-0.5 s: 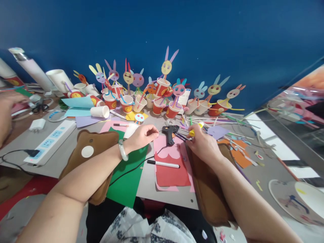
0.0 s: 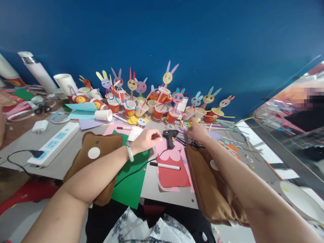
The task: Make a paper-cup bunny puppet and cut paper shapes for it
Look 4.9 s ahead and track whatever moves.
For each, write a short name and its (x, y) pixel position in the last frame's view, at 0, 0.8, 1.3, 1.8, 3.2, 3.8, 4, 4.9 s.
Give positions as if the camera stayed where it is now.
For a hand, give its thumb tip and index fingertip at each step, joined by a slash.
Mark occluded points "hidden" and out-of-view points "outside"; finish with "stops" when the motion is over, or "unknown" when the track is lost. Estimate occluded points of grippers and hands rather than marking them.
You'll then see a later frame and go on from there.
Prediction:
yellow glue stick: (194, 123) (186, 134) (180, 138) (179, 144) (178, 145) (180, 146) (176, 146) (177, 146)
left hand: (161, 139)/(160, 140) (165, 140)/(165, 141) (165, 144)/(164, 146) (161, 141)/(160, 143) (164, 141)/(162, 143) (164, 138)/(161, 142) (166, 142)/(164, 144) (163, 138)/(162, 141)
right hand: (187, 131)/(188, 122) (170, 139)/(181, 132) (166, 143)/(175, 136) (177, 146)/(175, 136) (176, 148)/(178, 142) (177, 147)/(178, 142) (174, 147)/(174, 142) (175, 147)/(176, 142)

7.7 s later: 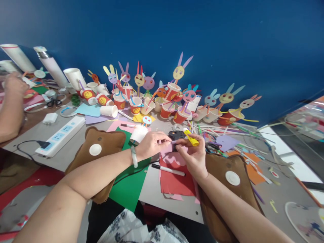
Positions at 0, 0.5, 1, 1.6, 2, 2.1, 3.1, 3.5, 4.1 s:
yellow glue stick: (191, 138) (189, 140) (190, 139) (191, 140) (192, 141) (192, 141) (197, 136) stops
white paper-cup puppet with light blue face: (140, 133) (140, 133) (140, 133) (142, 132) (152, 131) (155, 133) (168, 140) stops
left hand: (170, 142)/(172, 144) (170, 148)/(172, 146) (170, 149)/(175, 145) (150, 136)/(146, 120) (153, 133)/(152, 116) (157, 134)/(154, 116) (173, 143)/(168, 131) (174, 145)/(168, 134) (174, 146)/(169, 135)
right hand: (176, 146)/(188, 137) (178, 146)/(187, 138) (177, 146)/(188, 138) (176, 146)/(188, 139) (177, 146)/(189, 139) (177, 146)/(190, 139) (182, 142)/(195, 136) stops

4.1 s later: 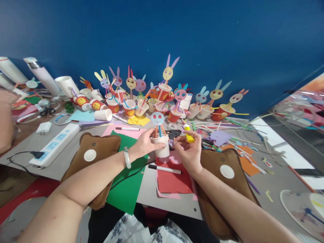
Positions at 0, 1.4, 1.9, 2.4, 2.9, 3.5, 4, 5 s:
right hand: (174, 141)/(185, 133) (172, 142)/(184, 133) (173, 142)/(181, 134) (174, 141)/(182, 135) (174, 141)/(183, 135) (172, 142)/(181, 135) (173, 142)/(182, 134) (170, 147)/(184, 136)

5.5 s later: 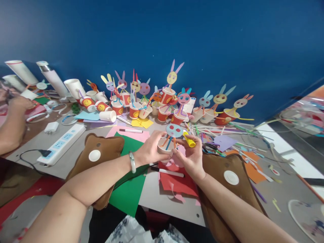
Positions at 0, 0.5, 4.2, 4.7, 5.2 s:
yellow glue stick: (189, 140) (191, 141) (196, 139) (219, 133) hidden
white paper-cup puppet with light blue face: (167, 145) (168, 143) hidden (152, 128) (151, 130)
right hand: (173, 149)/(186, 138) (173, 149)/(187, 138) (181, 147)/(190, 136) (202, 137)/(219, 127) unknown

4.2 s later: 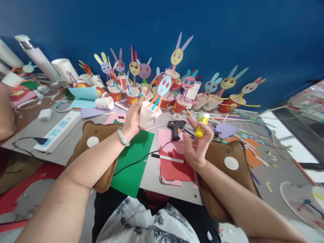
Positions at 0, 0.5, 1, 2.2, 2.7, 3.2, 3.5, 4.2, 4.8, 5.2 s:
yellow glue stick: (201, 126) (227, 119) hidden (211, 131) (168, 126) (167, 121) (167, 122) (173, 127) (169, 132) (168, 132)
white paper-cup puppet with light blue face: hidden (153, 115) (152, 116) (157, 129) (140, 154) (141, 155) stops
small purple paper circle with writing: hidden (156, 123) hidden hidden (126, 157) (131, 159) (133, 161) stops
right hand: (184, 134)/(195, 123) (207, 123)/(228, 112) unknown

